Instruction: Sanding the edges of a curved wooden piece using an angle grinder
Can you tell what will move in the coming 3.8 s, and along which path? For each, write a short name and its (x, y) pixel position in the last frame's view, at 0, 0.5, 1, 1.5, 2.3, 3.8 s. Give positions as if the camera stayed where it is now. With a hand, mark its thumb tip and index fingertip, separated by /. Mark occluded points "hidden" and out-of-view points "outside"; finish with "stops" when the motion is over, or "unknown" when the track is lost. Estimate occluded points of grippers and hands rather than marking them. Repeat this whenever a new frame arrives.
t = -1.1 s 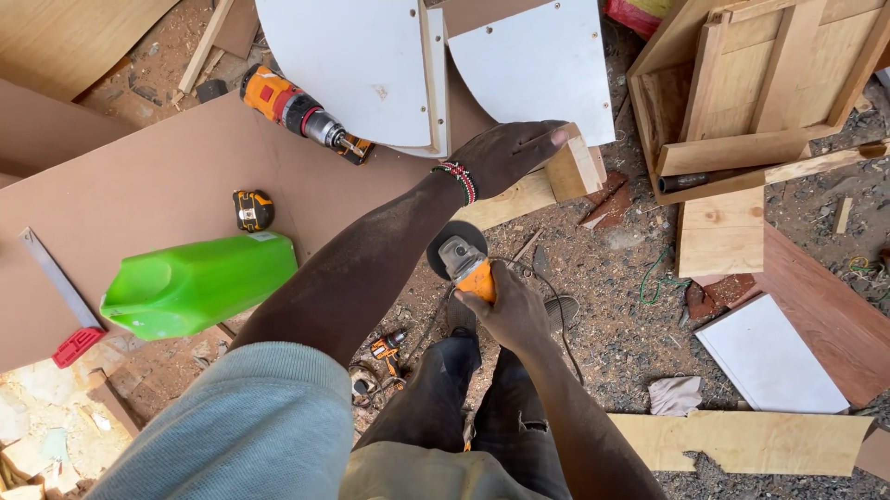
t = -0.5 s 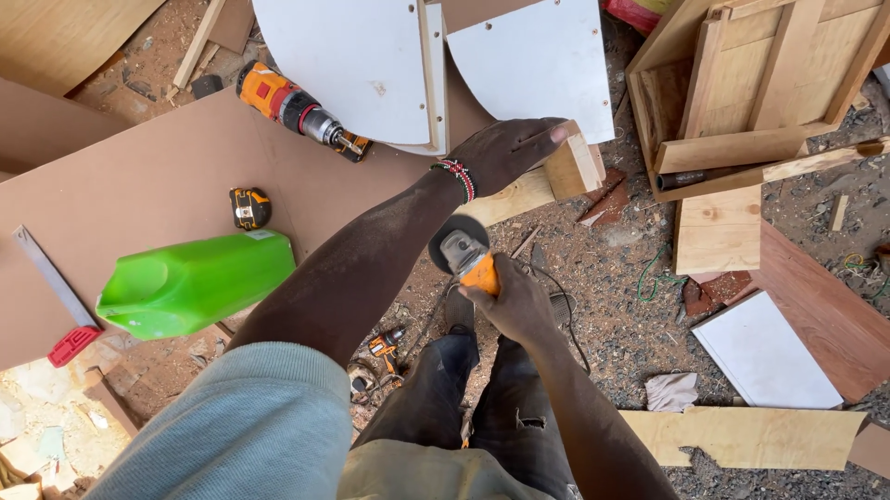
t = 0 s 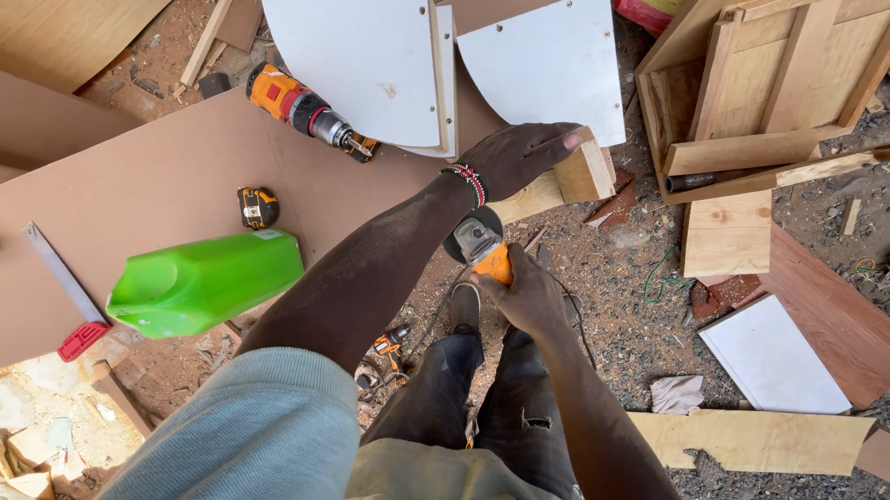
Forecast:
orange angle grinder: (487, 256) (483, 265) (497, 252) (496, 257) (497, 250) (485, 278)
right hand: (474, 278)/(500, 260) (477, 284)/(501, 258) (491, 278)/(510, 253) (492, 282)/(512, 251) (490, 279)/(510, 250) (483, 301)/(498, 276)

